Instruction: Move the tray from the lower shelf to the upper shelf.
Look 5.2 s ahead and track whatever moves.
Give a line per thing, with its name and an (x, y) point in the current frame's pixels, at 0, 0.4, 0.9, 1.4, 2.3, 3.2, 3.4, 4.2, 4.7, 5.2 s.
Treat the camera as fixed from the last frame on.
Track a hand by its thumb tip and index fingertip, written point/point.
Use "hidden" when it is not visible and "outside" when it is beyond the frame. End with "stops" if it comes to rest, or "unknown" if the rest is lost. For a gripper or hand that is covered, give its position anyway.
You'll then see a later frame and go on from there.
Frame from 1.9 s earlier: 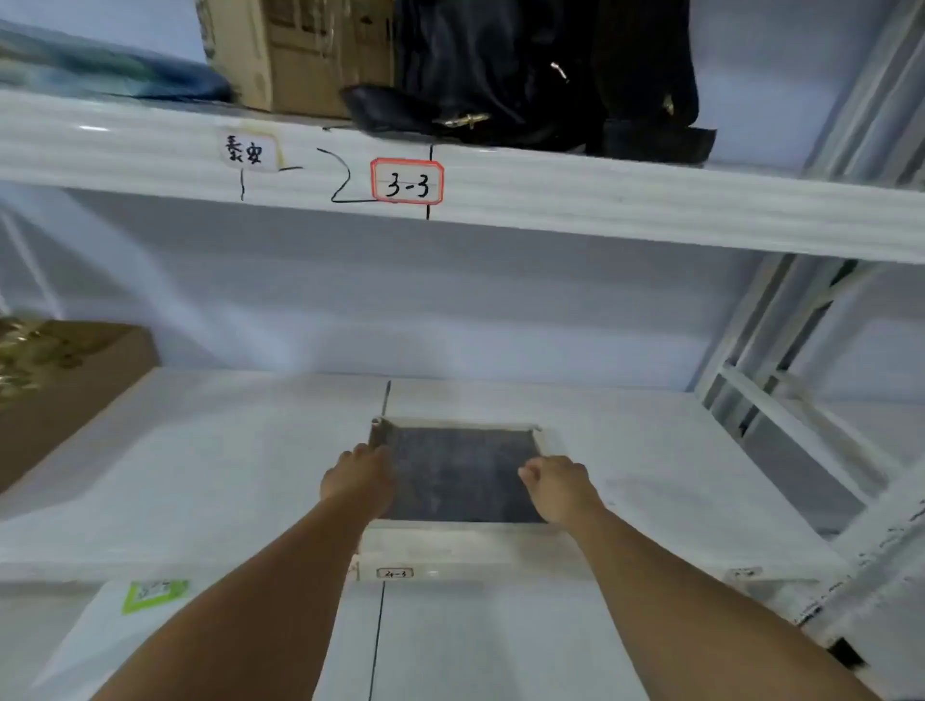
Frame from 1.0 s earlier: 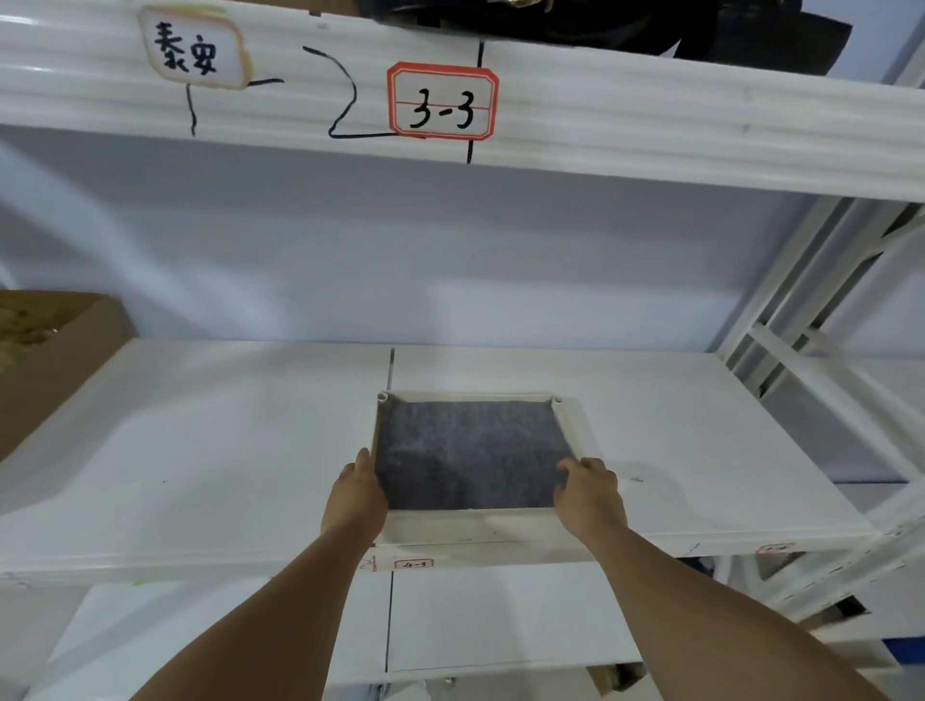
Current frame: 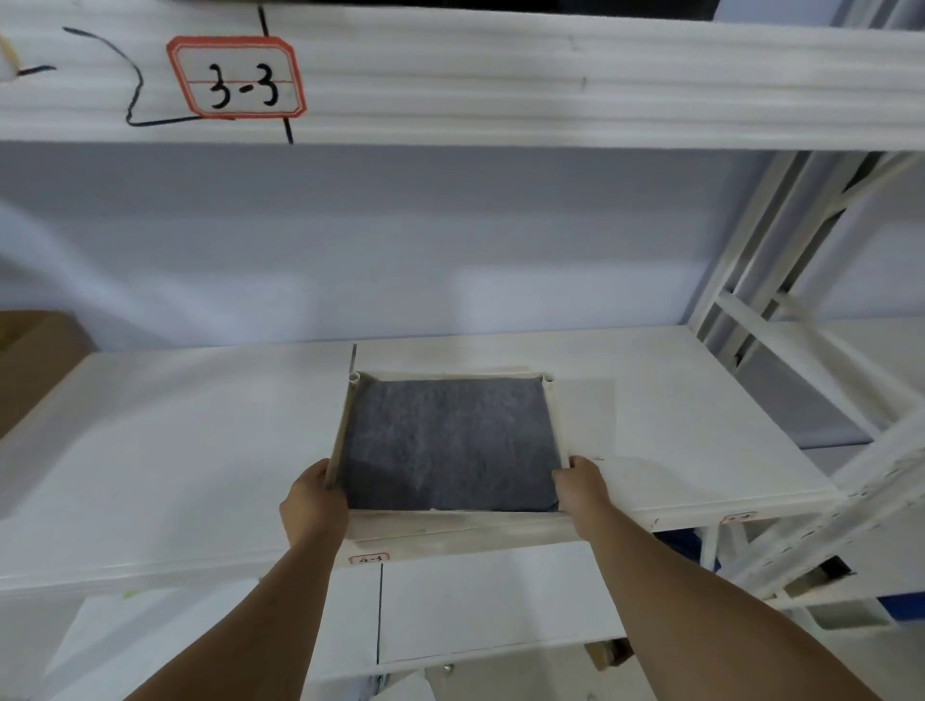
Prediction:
white tray with grey liner: (449, 444) (515, 412) (623, 427) (818, 602) outside hidden hidden hidden hidden hidden
left hand: (324, 474)/(349, 480) (396, 437)/(417, 443) (500, 422)/(513, 416) (637, 517)/(646, 520) outside outside outside outside unknown
right hand: (558, 471)/(551, 471) (632, 442)/(621, 437) (765, 502)/(739, 496) outside unknown

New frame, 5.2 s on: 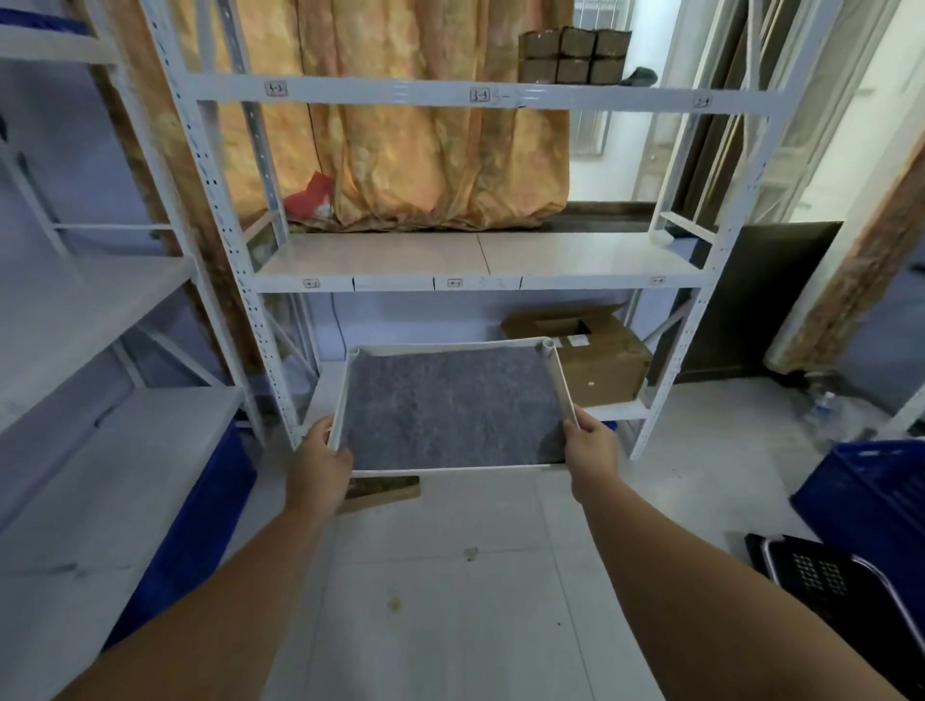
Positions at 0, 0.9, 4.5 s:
white tray with grey liner: (454, 408) (486, 235) (448, 77)
left hand: (343, 445)/(336, 416) (417, 263)/(412, 249) unknown
right hand: (569, 424)/(562, 407) (556, 253)/(550, 247) (503, 79)/(503, 81)

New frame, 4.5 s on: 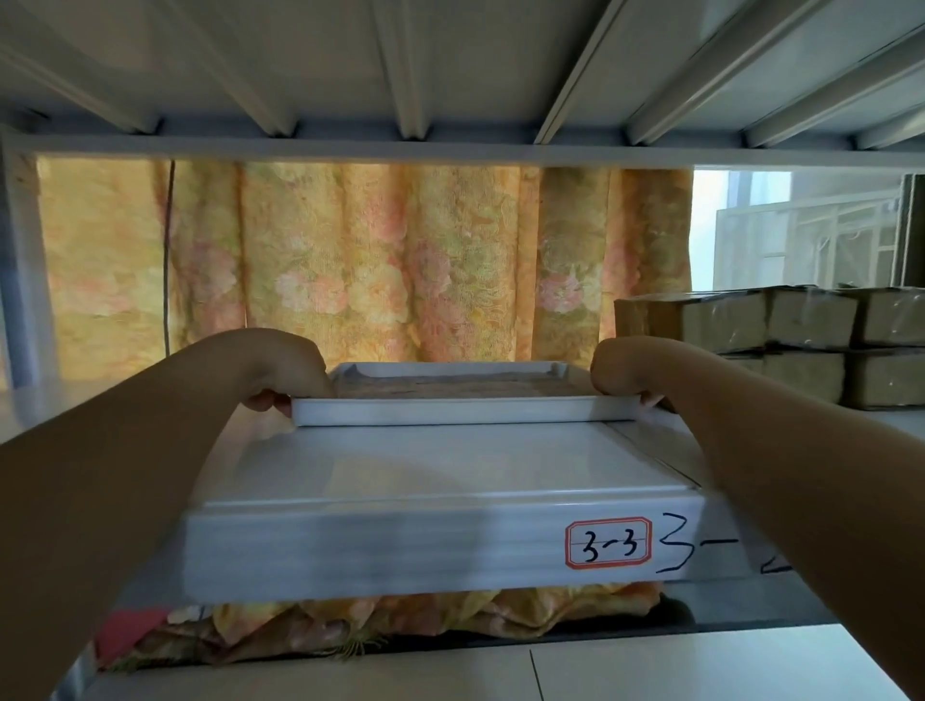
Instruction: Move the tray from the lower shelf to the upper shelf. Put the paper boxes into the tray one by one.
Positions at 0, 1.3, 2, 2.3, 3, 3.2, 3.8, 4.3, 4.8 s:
small brown cardboard box: (694, 322) (694, 322) (694, 322) (694, 322) (694, 322) (699, 323) (662, 314) (656, 303) (533, 290)
small brown cardboard box: (807, 317) (807, 317) (807, 317) (807, 317) (807, 317) (806, 321) (792, 320) (778, 305) (682, 290)
right hand: (605, 389)/(598, 387) (606, 368)/(609, 371) (594, 320)/(588, 317) (682, 270)/(665, 252) (763, 265)/(784, 299) (748, 275)/(780, 305) (731, 317)/(756, 296) (716, 303)/(738, 290) (628, 282)/(640, 281)

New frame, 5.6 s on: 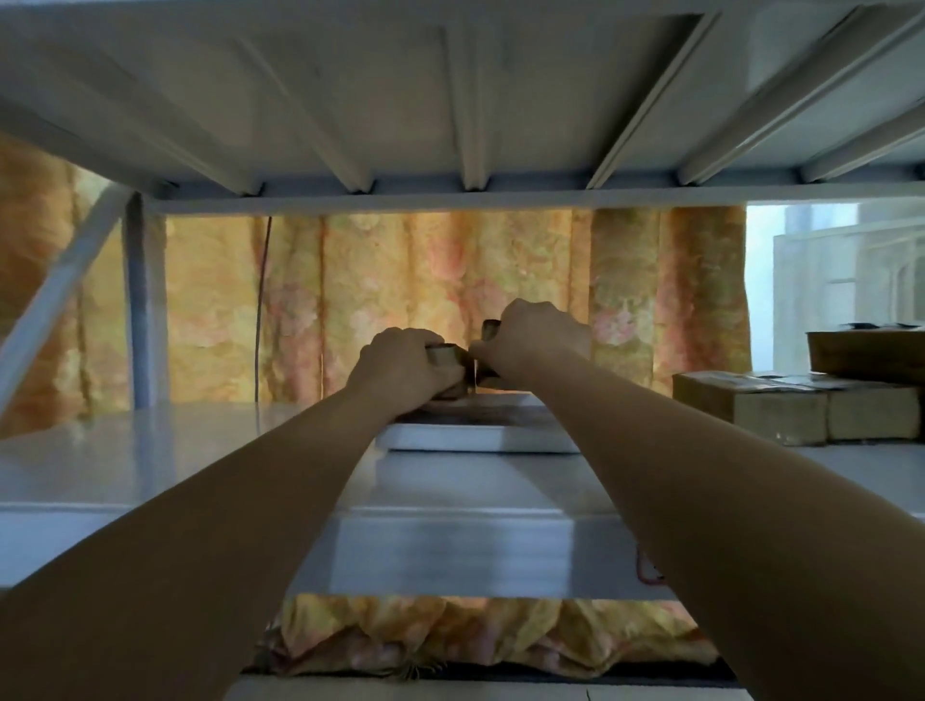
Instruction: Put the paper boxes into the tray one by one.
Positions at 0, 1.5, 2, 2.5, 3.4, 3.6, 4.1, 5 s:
small brown cardboard box: (429, 371) (431, 405) (432, 406) (431, 406) (422, 400) stops
small brown cardboard box: (526, 356) (524, 402) (521, 405) (519, 403) (505, 399) stops
small brown cardboard box: (874, 356) (874, 356) (874, 356) (874, 356) (874, 356) (874, 356) (874, 356) (903, 353)
left hand: (461, 369)/(450, 355) (476, 406)/(446, 373) (476, 410)/(443, 376) (479, 417)/(443, 375) (569, 355)/(566, 328) (686, 348)/(680, 331) (818, 359)/(810, 365) (791, 374)/(716, 362)
right hand: (475, 342)/(508, 337) (472, 360)/(522, 375) (469, 374)/(510, 386) (471, 374)/(502, 380) (613, 344)/(604, 346) (688, 317)/(684, 322) (913, 309)/(920, 299) (890, 349)/(893, 322)

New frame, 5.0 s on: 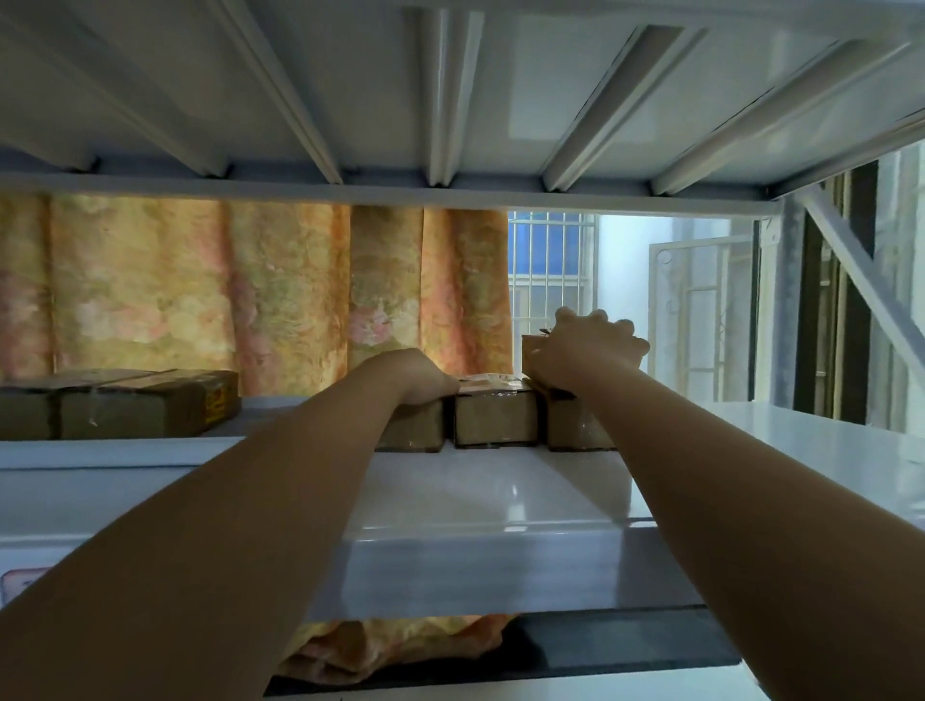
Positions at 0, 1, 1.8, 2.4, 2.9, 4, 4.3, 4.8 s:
small brown cardboard box: (147, 405) (147, 405) (147, 405) (147, 405) (147, 405) (147, 405) (129, 413) (126, 410)
small brown cardboard box: (578, 358) (487, 310) (466, 326) (306, 312) (302, 337) (300, 348) (296, 351) (292, 353)
small brown cardboard box: (405, 416) (399, 357) (357, 339) (267, 398) (254, 407) (224, 408) (234, 402) (234, 402)
left hand: (458, 378)/(415, 365) (432, 331)/(396, 319) (400, 332)/(363, 290) (319, 372)/(287, 367) (314, 374)/(295, 365) (245, 412)/(258, 365) (206, 437)/(249, 370) (157, 430)/(222, 371)
right hand: (545, 354)/(566, 328) (469, 295)/(494, 279) (451, 317)/(471, 293) (288, 301)/(334, 284) (287, 306)/(324, 312) (264, 319)/(308, 329) (256, 323)/(303, 332) (248, 324)/(297, 333)

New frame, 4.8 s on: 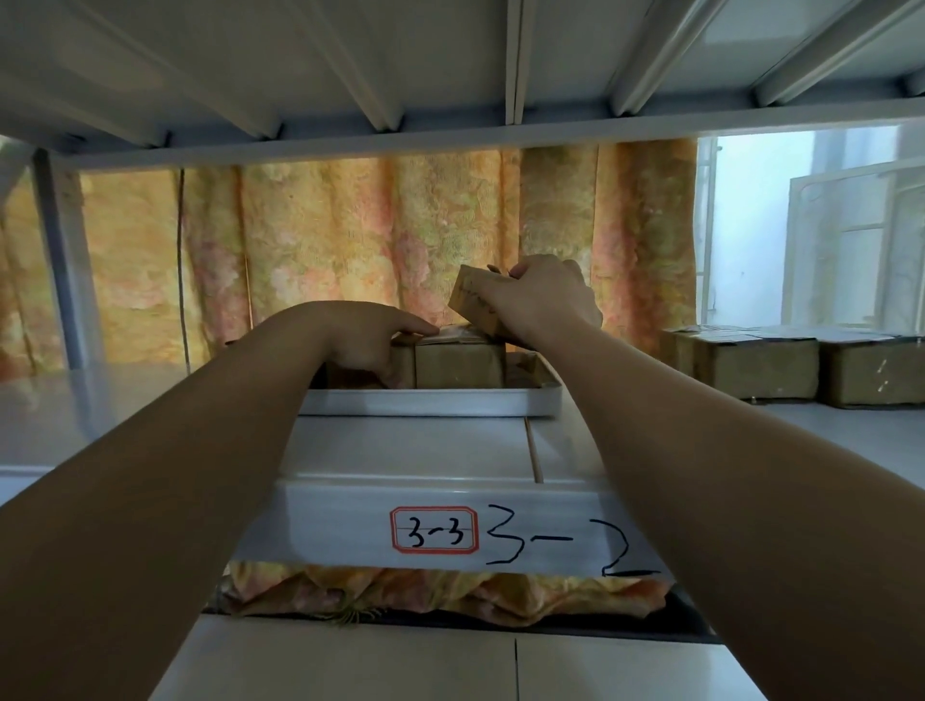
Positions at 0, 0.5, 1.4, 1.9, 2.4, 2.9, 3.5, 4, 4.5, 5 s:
small brown cardboard box: (502, 305) (476, 283) (322, 297) (312, 311) stops
small brown cardboard box: (744, 364) (744, 364) (744, 364) (744, 364) (744, 364) (744, 364) (744, 364) (736, 371) (756, 298) (777, 278)
small brown cardboard box: (873, 370) (873, 370) (873, 370) (873, 370) (873, 370) (873, 370) (873, 370) (872, 372) (874, 364) (900, 292)
left hand: (399, 382)/(439, 325) (442, 298)/(440, 277) (272, 247)/(290, 266) (265, 268)/(271, 278) (218, 231)/(225, 238) (490, 233)/(486, 215) (831, 292)/(792, 293) (791, 327)/(737, 347) (799, 270)/(724, 269) (810, 249)/(712, 222)
right hand: (480, 274)/(510, 283) (448, 254)/(474, 249) (260, 276)/(299, 263) (250, 292)/(287, 275) (316, 207)/(332, 254) (524, 273)/(537, 262) (896, 277)/(882, 241) (795, 323)/(797, 309) (789, 329)/(808, 325) (841, 260)/(844, 238)

